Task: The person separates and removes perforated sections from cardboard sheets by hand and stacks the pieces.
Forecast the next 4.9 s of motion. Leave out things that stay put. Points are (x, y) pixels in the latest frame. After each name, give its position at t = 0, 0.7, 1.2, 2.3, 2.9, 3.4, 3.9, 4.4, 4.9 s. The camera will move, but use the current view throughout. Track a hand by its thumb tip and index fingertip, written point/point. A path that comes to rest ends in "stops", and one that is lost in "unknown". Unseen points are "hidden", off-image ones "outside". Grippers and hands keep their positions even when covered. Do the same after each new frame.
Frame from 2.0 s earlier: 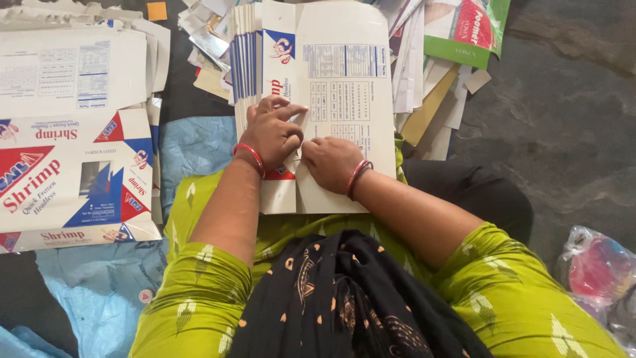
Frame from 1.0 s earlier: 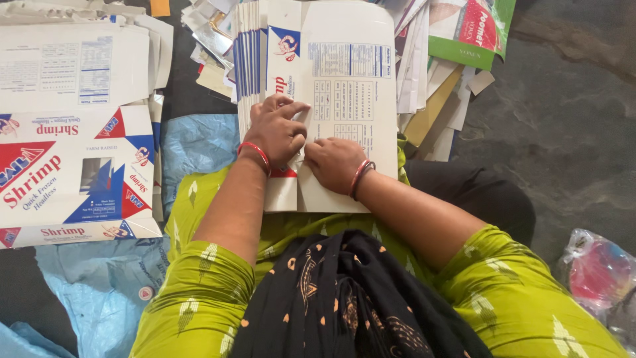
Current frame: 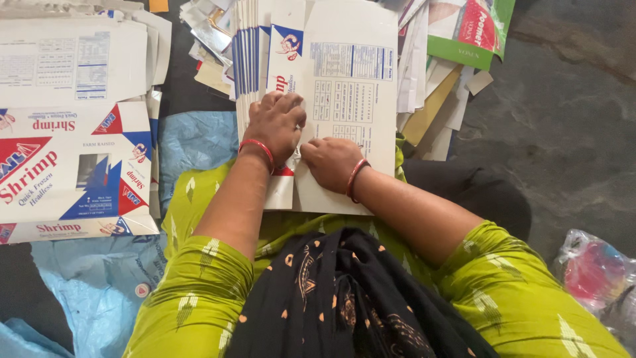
left hand: (299, 130)/(302, 125) (292, 127)/(301, 117) (285, 129)/(301, 108) (293, 158)/(284, 146) (284, 153)/(279, 146) (284, 154)/(278, 150) (297, 153)/(284, 142) (300, 141)/(295, 133) (304, 144)/(292, 137)

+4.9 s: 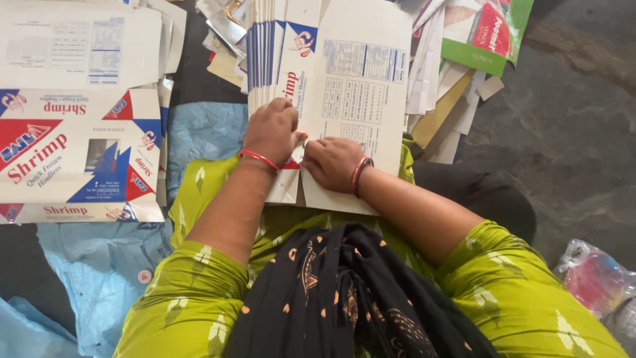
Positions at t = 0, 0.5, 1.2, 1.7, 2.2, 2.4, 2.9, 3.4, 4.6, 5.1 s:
left hand: (304, 136)/(293, 129) (304, 134)/(299, 124) (307, 147)/(293, 121) (298, 152)/(290, 134) (292, 148)/(287, 137) (295, 149)/(291, 137) (294, 144)/(288, 138) (295, 145)/(289, 143) (290, 139)/(284, 128) (294, 145)/(288, 141)
right hand: (306, 163)/(313, 157) (304, 169)/(314, 164) (341, 132)/(325, 128) (317, 136)/(315, 135) (317, 131)/(315, 130) (318, 132)/(315, 131) (314, 140)/(314, 138) (321, 141)/(321, 137) (313, 128)/(314, 128) (318, 112)/(317, 112)

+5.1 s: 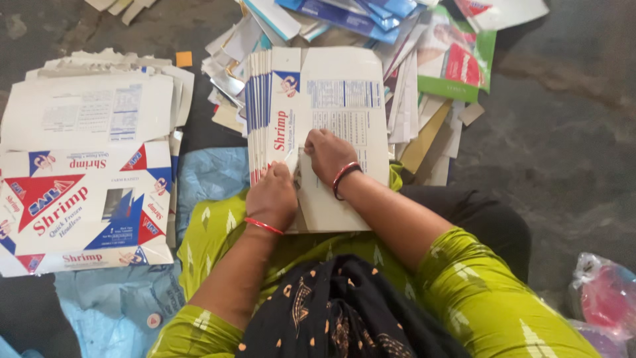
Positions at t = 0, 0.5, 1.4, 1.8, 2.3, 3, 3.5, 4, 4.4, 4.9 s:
white shrimp carton: (329, 137) (339, 145) (351, 154) (328, 133) (323, 133) (339, 99) (320, 126) (309, 130) (300, 143) (266, 157)
left hand: (289, 178)/(284, 174) (303, 195)/(299, 190) (303, 189)/(300, 185) (261, 148)/(263, 150) (260, 148)/(256, 145) (222, 142)/(222, 130) (132, 102)/(116, 103) (198, 122)/(180, 106) (205, 142)/(175, 124) (171, 176)/(152, 161)
right hand: (309, 147)/(310, 147) (321, 127)/(318, 127) (333, 69)/(337, 63) (310, 184)/(305, 164) (315, 165)/(296, 156) (590, 46)/(604, 40) (527, 69)/(542, 64) (455, 96)/(447, 64) (452, 101)/(445, 83) (333, 161)/(325, 158)

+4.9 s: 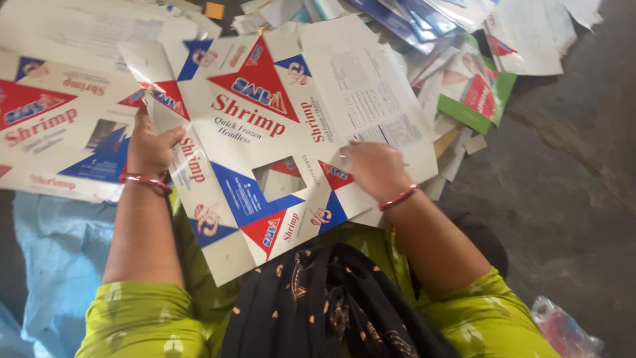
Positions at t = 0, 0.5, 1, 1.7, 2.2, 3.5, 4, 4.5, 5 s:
white shrimp carton: (283, 139) (109, 84) (49, 62) (94, 100) (92, 103) (96, 77) (116, 80) stops
thin metal pick: hidden (408, 138) (416, 134) (421, 132) (419, 129) (407, 135) (380, 146) (352, 157) (325, 168)
left hand: (180, 128)/(164, 106) (73, 156)/(38, 153) (21, 146)/outside (29, 165)/outside (17, 166)/outside (198, 139)/(170, 113) (302, 192)/(293, 156) (280, 162)/(284, 148) (305, 207)/(295, 154)
right hand: (356, 162)/(346, 157) (408, 135)/(396, 126) (407, 131)/(401, 124) (410, 130)/(406, 122) (409, 128)/(403, 121) (395, 136)/(395, 122) (346, 158)/(346, 143) (316, 173)/(316, 172) (315, 174)/(314, 171)

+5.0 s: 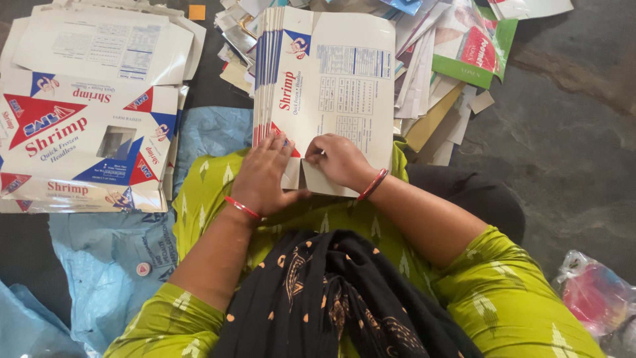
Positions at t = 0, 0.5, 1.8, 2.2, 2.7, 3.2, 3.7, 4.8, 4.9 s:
thin metal pick: (321, 152) hidden (309, 154) (307, 156) (306, 159) (307, 157) (307, 159) (300, 157) (300, 158)
left hand: (306, 195)/(288, 143) (291, 170)/(294, 158) (291, 173)/(289, 163) (295, 174)/(289, 161) (293, 175)/(289, 161) (294, 177)/(289, 154) (295, 169)/(286, 163) (290, 169)/(287, 159) (289, 170)/(286, 160)
right hand: (312, 160)/(311, 157) (317, 155)/(314, 155) (321, 149)/(318, 151) (323, 150)/(318, 151) (322, 154)/(318, 155) (324, 154)/(319, 154) (321, 156)/(318, 156) (315, 156)/(311, 156) (315, 157)/(310, 157)

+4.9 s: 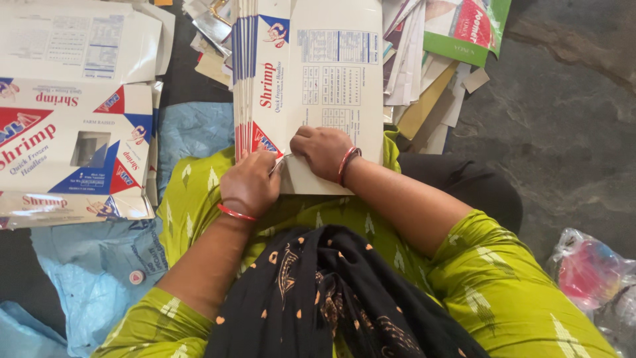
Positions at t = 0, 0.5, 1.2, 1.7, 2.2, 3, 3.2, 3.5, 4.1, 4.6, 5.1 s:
thin metal pick: (287, 155) (290, 152) (293, 152) (294, 151) (298, 153) hidden hidden hidden (287, 147) (293, 140) (289, 144)
left hand: (276, 170)/(272, 160) (276, 166)/(269, 158) (279, 174)/(272, 163) (284, 182)/(277, 173) (280, 167)/(273, 163) (278, 166)/(268, 157) (276, 168)/(271, 162) (276, 168)/(273, 159) (282, 165)/(282, 151) (286, 158)/(285, 153) (284, 159)/(280, 156)
right hand: (302, 153)/(298, 153) (303, 146)/(300, 147) (308, 139)/(306, 139) (306, 149)/(305, 150) (311, 147)/(309, 147) (293, 158)/(294, 153) (291, 157)/(295, 151) (287, 166)/(294, 151) (293, 157)/(299, 153) stops

